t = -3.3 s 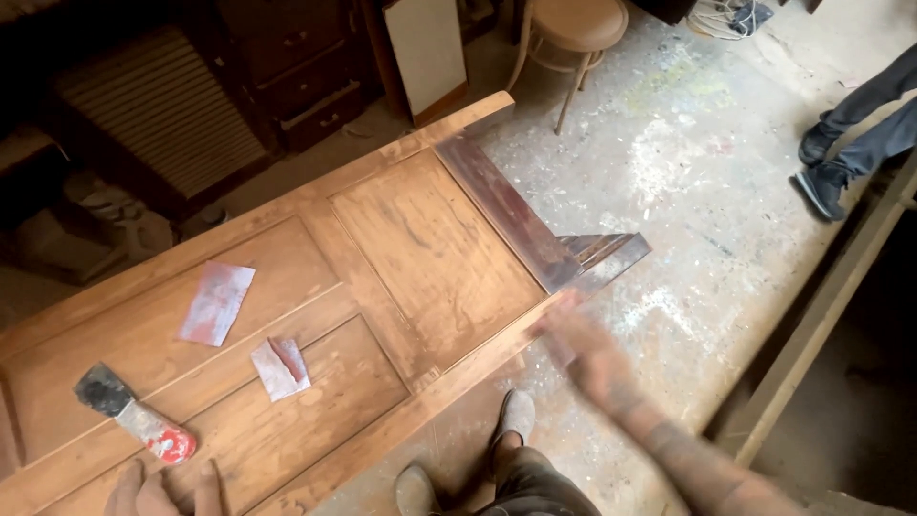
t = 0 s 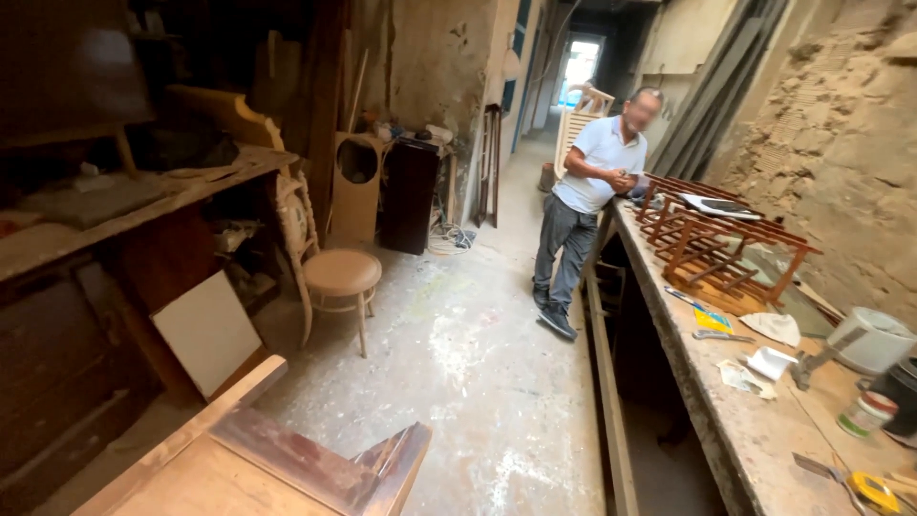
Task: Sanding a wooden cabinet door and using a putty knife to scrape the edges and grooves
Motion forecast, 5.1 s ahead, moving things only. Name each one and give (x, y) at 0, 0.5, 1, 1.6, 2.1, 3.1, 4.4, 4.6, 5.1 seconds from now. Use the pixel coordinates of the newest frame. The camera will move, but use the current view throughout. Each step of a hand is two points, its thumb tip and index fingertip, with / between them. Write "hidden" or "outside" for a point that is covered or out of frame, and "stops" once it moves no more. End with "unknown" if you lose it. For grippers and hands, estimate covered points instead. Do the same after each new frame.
putty knife with red and white handle: outside outside outside outside outside (319, 473) outside outside (318, 479)

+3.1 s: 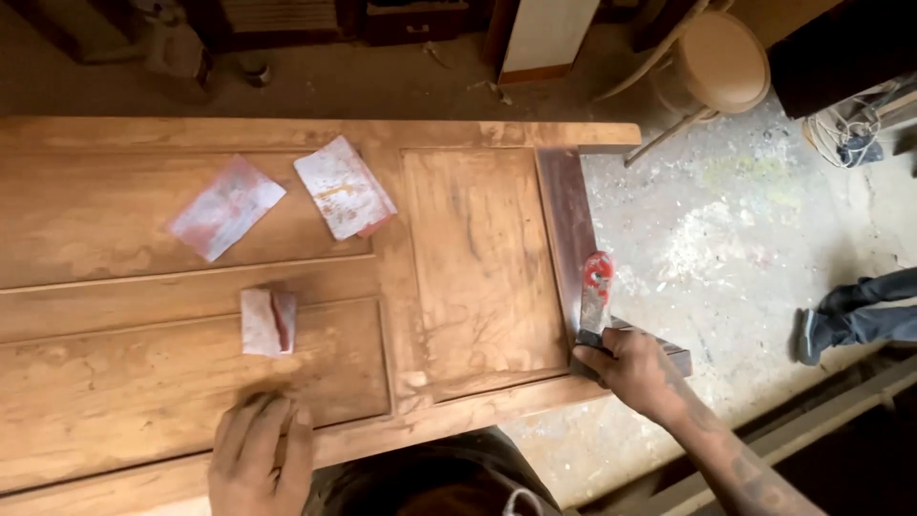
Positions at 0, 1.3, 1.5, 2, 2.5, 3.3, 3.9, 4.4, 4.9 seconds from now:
putty knife with red and white handle: (595, 305) (557, 347) (461, 375) (592, 310) (498, 324) (493, 311) (605, 309) (610, 377) (531, 390)
left hand: (299, 414)/(291, 403) (289, 422)/(280, 424) (287, 422)/(284, 430) (289, 423)/(283, 428) (285, 424)/(280, 431) (286, 426)/(282, 437) stops
right hand: (578, 354)/(609, 372) (559, 380)/(560, 398) (468, 405)/(481, 414) (577, 357)/(592, 366) (507, 359)/(526, 381) (480, 368)/(478, 364) (564, 362)/(568, 359) (542, 388)/(542, 397) (487, 404)/(490, 427)

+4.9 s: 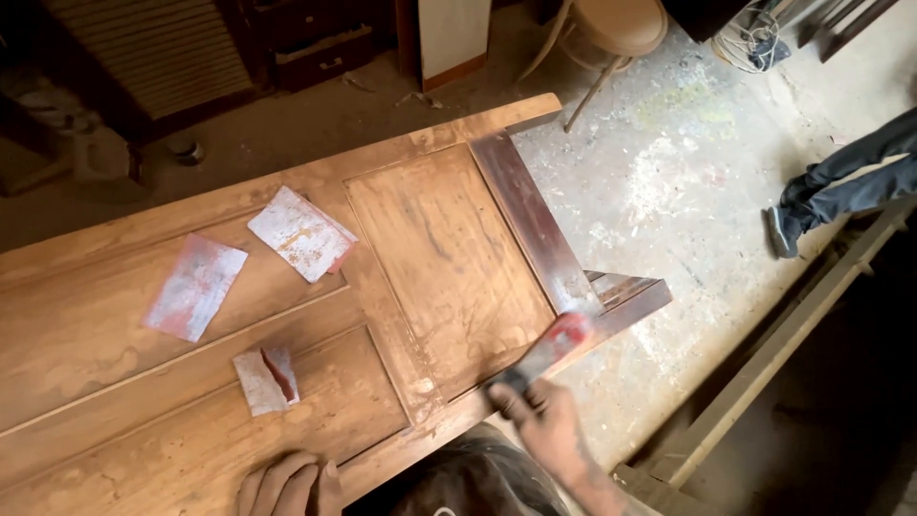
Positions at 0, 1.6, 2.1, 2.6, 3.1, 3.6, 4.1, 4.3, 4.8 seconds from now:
putty knife with red and white handle: (539, 358) (384, 322) stops
small folded sandpaper piece: (266, 380) (443, 473) hidden hidden hidden hidden hidden hidden (555, 329)
left hand: (323, 459)/(326, 473) (449, 485)/(467, 438) (432, 462)/(433, 468) (190, 494)/outside (194, 498)/outside (191, 494)/outside (189, 489)/outside stops
right hand: (503, 384)/(512, 405) (433, 490)/(414, 446) (512, 359)/(510, 355) (510, 368)/(504, 367) (482, 380)/(465, 379) (468, 404)/(451, 400) (502, 396)/(492, 388) (545, 381)/(511, 388) (575, 324)/(553, 327)

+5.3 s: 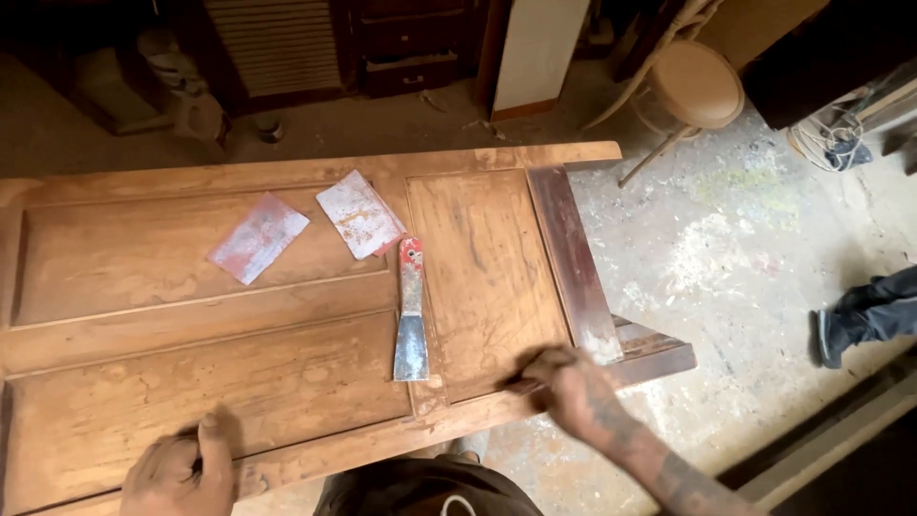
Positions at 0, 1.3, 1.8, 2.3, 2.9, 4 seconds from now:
putty knife with red and white handle: (411, 310) (411, 310) (411, 310) (411, 310) (413, 309) (647, 409)
small folded sandpaper piece: (527, 384) (739, 453) (665, 393) (586, 330) (486, 261) (486, 261)
left hand: (205, 412)/(206, 467) (443, 417)/(452, 404) (681, 393)/(695, 368) (448, 449)/(452, 467) (372, 451)/(389, 468) (337, 401)/(342, 421)
right hand: (523, 387)/(503, 382) (744, 454)/(746, 428) unknown

